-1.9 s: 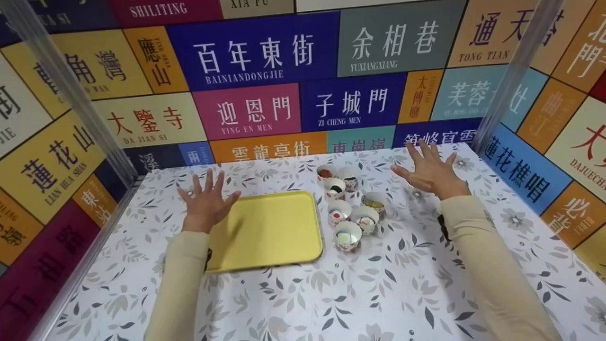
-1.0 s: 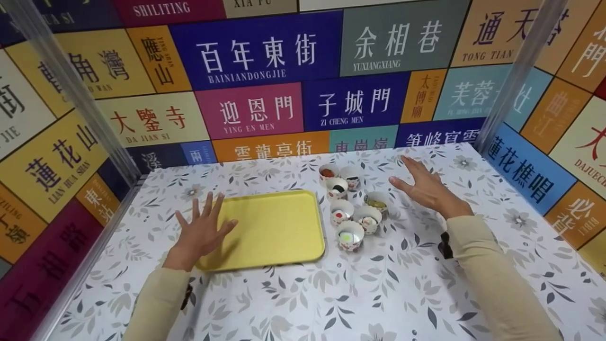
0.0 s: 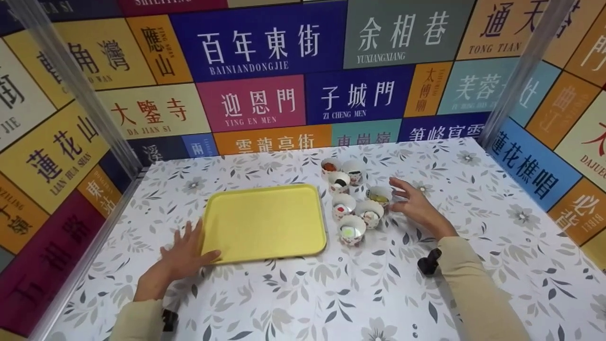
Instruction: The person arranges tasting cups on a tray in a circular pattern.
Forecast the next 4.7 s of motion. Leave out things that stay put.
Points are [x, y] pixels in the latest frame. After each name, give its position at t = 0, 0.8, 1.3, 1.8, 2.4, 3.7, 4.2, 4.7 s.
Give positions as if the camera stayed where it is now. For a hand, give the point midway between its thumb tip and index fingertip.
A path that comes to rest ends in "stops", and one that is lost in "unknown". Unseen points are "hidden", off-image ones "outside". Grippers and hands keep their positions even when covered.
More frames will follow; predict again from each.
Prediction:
floral paper cup with yellow-green contents: [379, 198] [379, 198] [379, 198] [378, 197] [377, 187] [314, 194] [297, 199] [285, 195]
right hand: [395, 188] [387, 191] [386, 191] [387, 189] [385, 178] [321, 185] [304, 191] [290, 187]

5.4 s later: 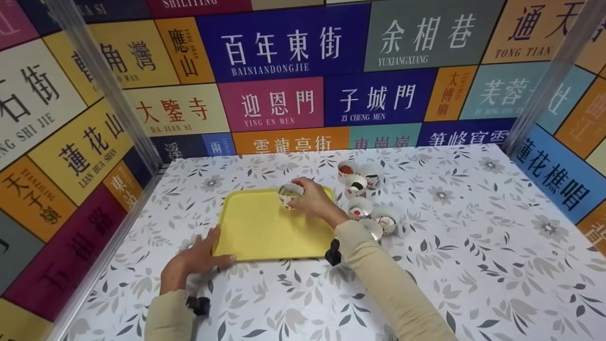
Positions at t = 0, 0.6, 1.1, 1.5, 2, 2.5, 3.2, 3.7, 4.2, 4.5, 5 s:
floral paper cup with yellow-green contents: [291, 196] [280, 194] stops
right hand: [295, 188] [285, 187] [285, 186] [284, 185] [288, 183] [296, 174] [315, 162] [338, 171] [359, 180] [372, 185] [396, 194]

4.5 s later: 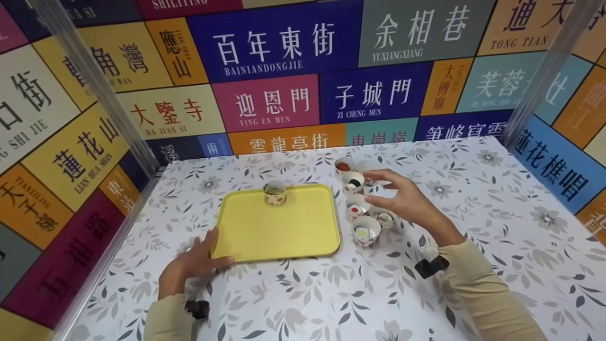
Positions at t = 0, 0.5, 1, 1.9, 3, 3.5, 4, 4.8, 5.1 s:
floral paper cup with white contents: [383, 218] [383, 218] [383, 218] [383, 218] [385, 215] [385, 216] [387, 212] [390, 198] [388, 196]
right hand: [369, 182] [394, 190] [400, 192] [399, 205] [391, 209] [388, 209] [390, 206] [393, 190] [391, 189]

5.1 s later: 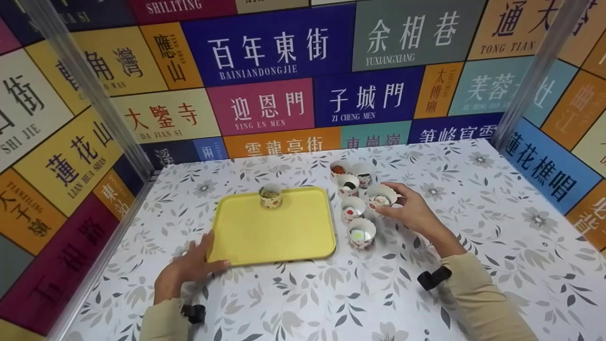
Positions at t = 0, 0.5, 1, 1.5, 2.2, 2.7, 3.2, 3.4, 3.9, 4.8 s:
floral paper cup with white contents: [382, 198] [374, 199] [358, 202] [341, 198] [320, 198] [304, 202] [297, 201] [296, 201] [293, 201] [291, 200]
right hand: [385, 191] [376, 193] [362, 194] [346, 190] [323, 191] [309, 194] [301, 194] stops

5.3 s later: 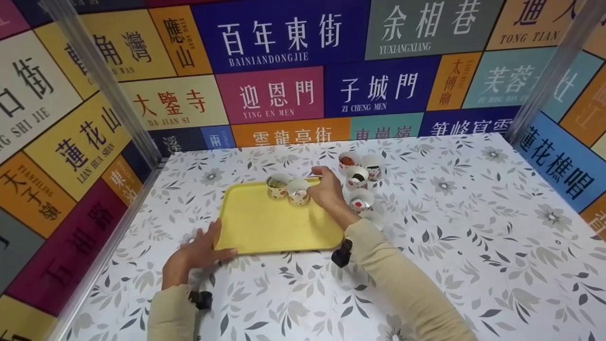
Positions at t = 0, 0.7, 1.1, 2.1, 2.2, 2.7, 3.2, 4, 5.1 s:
floral paper cup with a light green piece: [373, 220] [373, 220] [373, 220] [373, 220] [371, 224] [371, 225] [371, 226] [366, 222] [334, 214]
right hand: [317, 175] [344, 169] [358, 181] [374, 209] [373, 211] [372, 217] [374, 222] [368, 218] [337, 209]

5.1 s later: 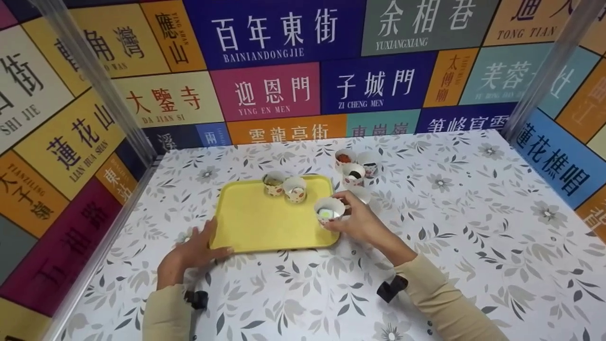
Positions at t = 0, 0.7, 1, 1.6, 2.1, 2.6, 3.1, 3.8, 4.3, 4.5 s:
floral paper cup with a light green piece: [329, 212] [311, 205] [307, 204] [302, 207] stops
right hand: [334, 207] [317, 199] [313, 198] [308, 201] [306, 202] [308, 204] [319, 196] [351, 190] [364, 183] [365, 185]

